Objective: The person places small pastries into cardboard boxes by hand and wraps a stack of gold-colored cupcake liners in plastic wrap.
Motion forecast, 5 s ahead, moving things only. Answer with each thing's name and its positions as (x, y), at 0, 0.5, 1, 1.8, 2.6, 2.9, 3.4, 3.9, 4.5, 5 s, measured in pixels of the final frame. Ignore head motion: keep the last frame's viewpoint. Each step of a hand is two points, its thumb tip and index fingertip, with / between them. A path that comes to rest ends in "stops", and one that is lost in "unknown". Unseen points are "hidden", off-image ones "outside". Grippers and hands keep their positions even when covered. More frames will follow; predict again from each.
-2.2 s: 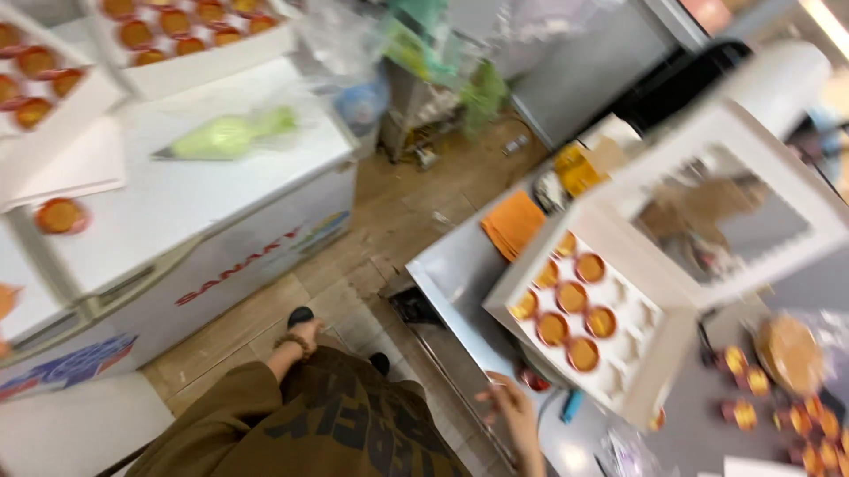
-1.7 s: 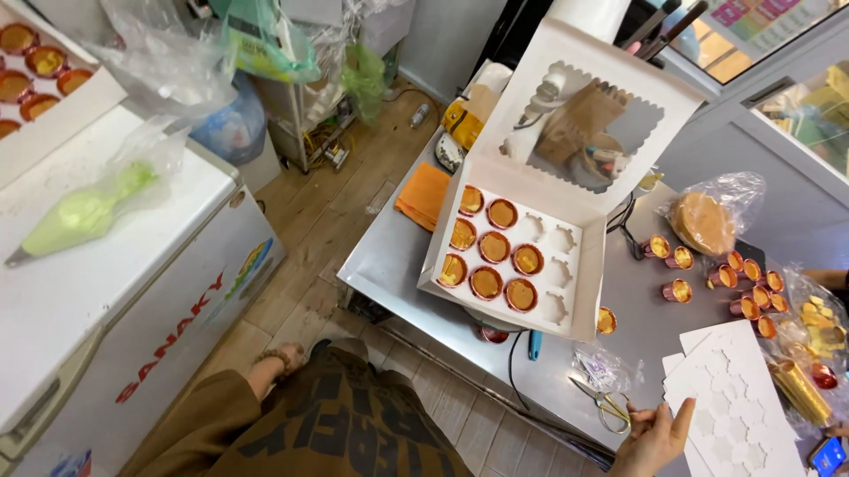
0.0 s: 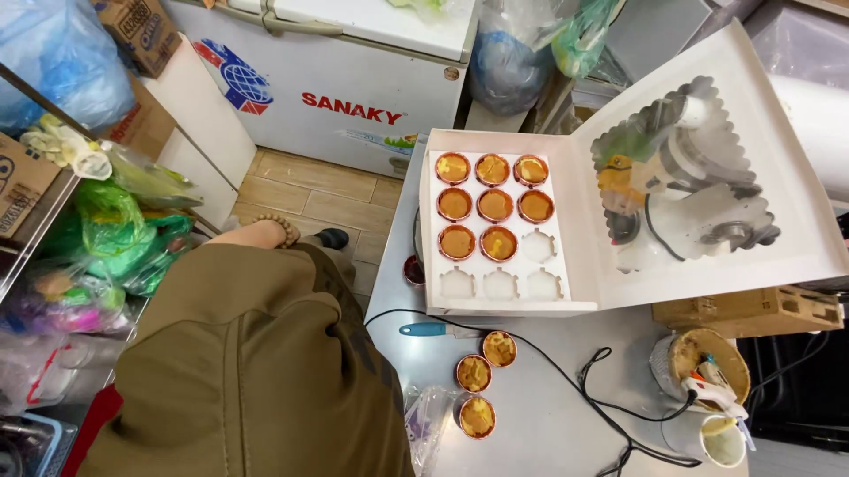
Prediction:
tall stack of gold cupcake liners in clear plastic: hidden hidden (471, 330) (298, 226) (320, 204) (339, 205) (344, 198) (320, 215) (312, 226) (296, 227)
left hand: (300, 271)/(307, 255) (304, 245)/(315, 224) (344, 302)/(370, 279) (205, 39)/(216, 47) outside (153, 39)/(154, 27) (150, 47)/(150, 38) (154, 40)/(161, 40) (152, 56)/(152, 53) (148, 59)/(138, 54)

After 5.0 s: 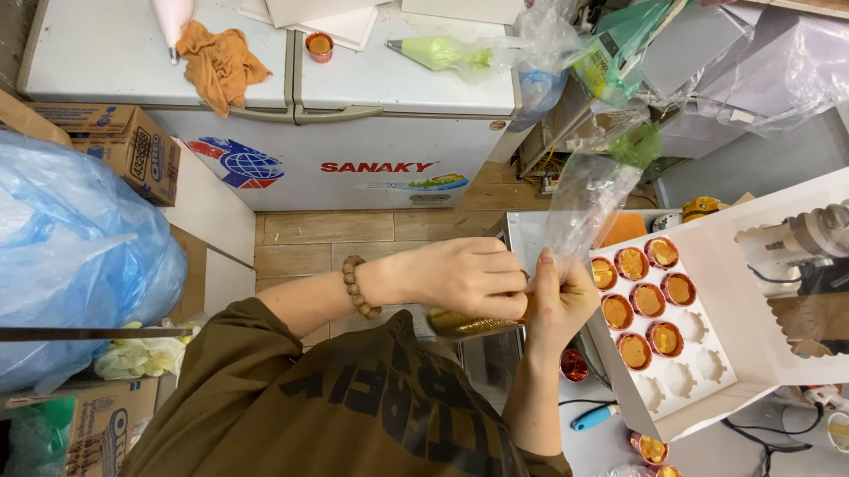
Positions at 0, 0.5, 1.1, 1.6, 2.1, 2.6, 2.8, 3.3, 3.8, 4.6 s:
tall stack of gold cupcake liners in clear plastic: (475, 321) (491, 304) (460, 316) (483, 297) (457, 327) (479, 290) (485, 318) (520, 279) (499, 287) (517, 265)
left hand: (509, 299)/(503, 299) (518, 287)/(506, 277) (511, 289)/(499, 293) (510, 276)/(504, 269) (509, 296)/(505, 290) (500, 277)/(499, 268) (510, 279)/(511, 272) (520, 279)/(518, 268) (512, 269)/(505, 269) (503, 274)/(497, 277)
right hand: (549, 255)/(544, 287) (563, 256)/(552, 282) (529, 249)/(526, 271) (552, 275)/(541, 287) (549, 249)/(540, 269) (551, 269)/(528, 274) (535, 285)/(520, 287) (550, 260)/(559, 266) (567, 221)/(570, 240) (557, 253)/(552, 232)

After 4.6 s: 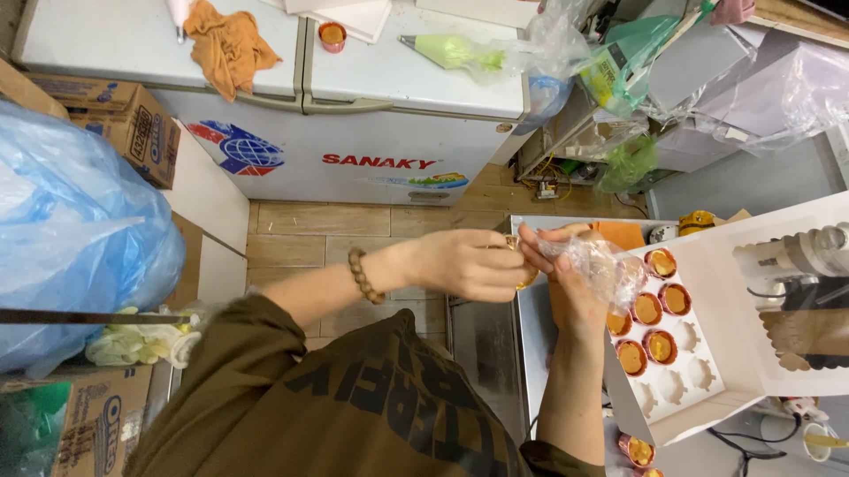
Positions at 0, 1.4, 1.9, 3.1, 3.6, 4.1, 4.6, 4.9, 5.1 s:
tall stack of gold cupcake liners in clear plastic: (523, 269) (505, 271) (523, 256) (496, 272) (532, 268) (489, 292) (484, 288) (503, 293) (510, 289)
left hand: (508, 277)/(502, 280) (505, 236)/(503, 194) (505, 230)/(494, 201) (485, 244)/(480, 242) (463, 323)/(461, 326) (476, 263)/(490, 252) (458, 259)/(462, 257) (456, 268)/(448, 274) (453, 271)/(460, 282)
right hand: (564, 258)/(560, 237) (475, 278)/(534, 227) (500, 259)/(562, 237) (485, 293)/(509, 241) (502, 278)/(561, 245) (465, 306)/(503, 253) (460, 308)/(492, 251) (477, 311)/(484, 260) (486, 304)/(512, 263)

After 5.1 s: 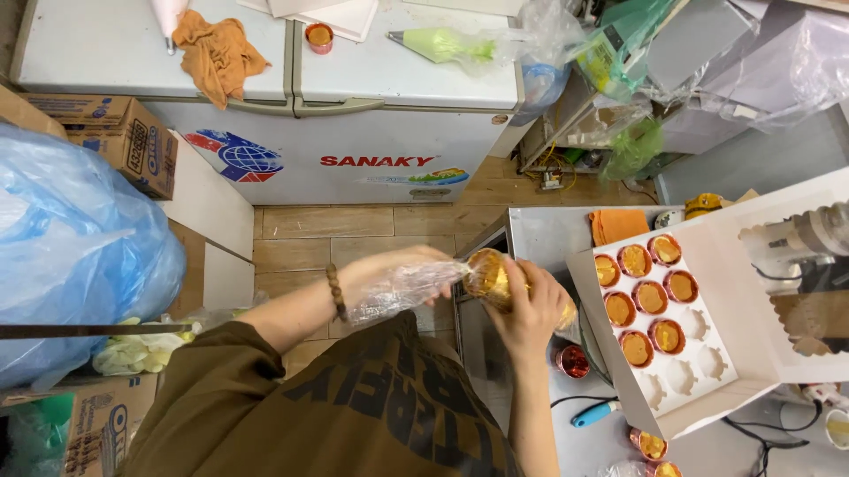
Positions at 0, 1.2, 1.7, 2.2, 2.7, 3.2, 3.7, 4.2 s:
tall stack of gold cupcake liners in clear plastic: (511, 285) (465, 314) (440, 312) (462, 313) (459, 315) (465, 323) (470, 321) (463, 327)
short stack of gold cupcake liners: hidden hidden hidden hidden (526, 274) (507, 284) (532, 289) (556, 294)
left hand: (454, 269)/(461, 279) (457, 347)/(452, 310) (456, 294)/(459, 251) (452, 359)/(466, 315) (454, 353)/(465, 301) (459, 358)/(470, 291) (455, 362)/(471, 301) (460, 357)/(471, 297)
right hand: (488, 301)/(511, 259) (440, 370)/(442, 338) (422, 368)/(429, 320) (482, 311)/(490, 298) (542, 281)/(542, 270) (498, 308)/(511, 291) (478, 331)/(482, 303) (558, 303)/(564, 286)

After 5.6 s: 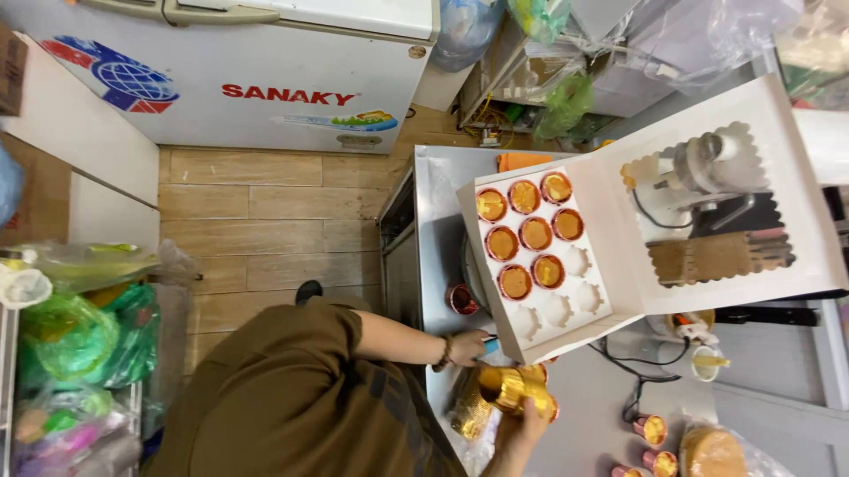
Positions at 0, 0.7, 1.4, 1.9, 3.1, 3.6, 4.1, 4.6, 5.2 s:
short stack of gold cupcake liners: (517, 390) (434, 311) (374, 137) (416, 140) (422, 150) stops
gold cupcake liner: hidden hidden (440, 174) (523, 214) (443, 166) (464, 167) (462, 168) (457, 163) (454, 169)
red foil cupcake cup: (535, 233) (535, 233) (535, 233) (535, 233) (518, 204) (478, 122) (465, 135) (556, 203) (555, 161)
left hand: (491, 352)/(499, 345) (427, 346)/(453, 295) (376, 173)/(397, 129) (417, 174)/(432, 122) (424, 180)/(461, 139) (456, 184)/(484, 140) (443, 184)/(487, 144) (432, 177)/(480, 142) (430, 181)/(482, 141)
right hand: (532, 398)/(538, 376) (450, 320)/(446, 314) (417, 185)/(423, 187) (495, 218)/(565, 211) (504, 220)/(532, 190) (491, 150)/(477, 110) (468, 178)/(483, 126) (538, 217)/(595, 206) (456, 186)/(467, 150)

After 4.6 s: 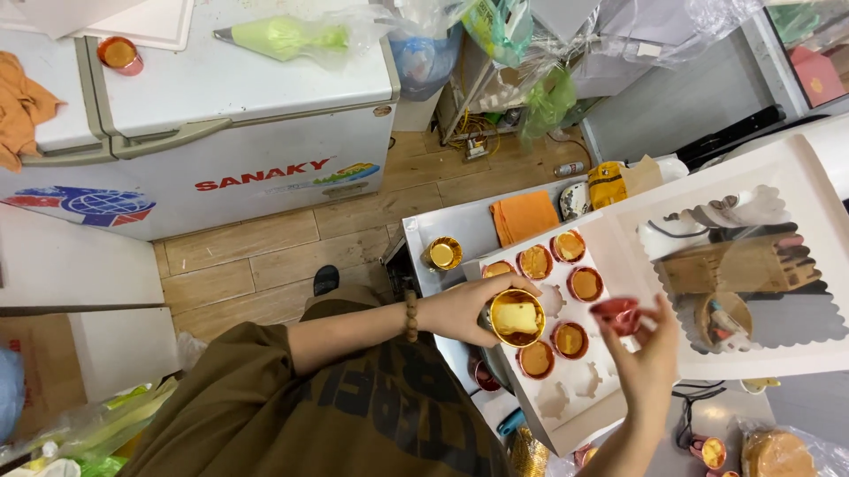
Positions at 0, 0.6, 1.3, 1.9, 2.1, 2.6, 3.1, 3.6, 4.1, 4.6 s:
gold cupcake liner: (516, 317) (515, 322) (526, 313) (514, 316) (552, 295) (559, 293) stops
gold cupcake liner: hidden hidden hidden hidden hidden hidden hidden (457, 238) (509, 270) (518, 290)
red foil cupcake cup: (617, 315) (638, 345) (638, 345) (638, 345) (638, 345) (638, 345) (638, 345) (638, 345) (638, 345) hidden
red foil cupcake cup: (585, 284) (585, 284) (585, 284) (585, 284) (585, 284) (585, 284) (591, 281) (598, 284) (538, 267) (598, 271)
small sponge cake: (517, 318) (515, 324) (526, 313) (514, 317) (552, 295) (559, 293) stops
left hand: (497, 343)/(536, 294) (494, 343)/(537, 292) (504, 333)/(539, 288) (480, 338)/(500, 288) (470, 327)/(482, 283) (453, 281)/(461, 268) (444, 261)/(448, 264) (453, 255)/(446, 250) (514, 300)/(530, 222) (510, 318)/(539, 256)
right hand: (599, 327)/(653, 300) (522, 343)/(527, 311) (522, 322)/(547, 302) (522, 312)/(524, 294) (561, 290)/(568, 283) (577, 292)/(590, 292) (583, 294)/(613, 267) (585, 295)/(612, 273) (553, 278)/(534, 260) (572, 288)/(607, 260)

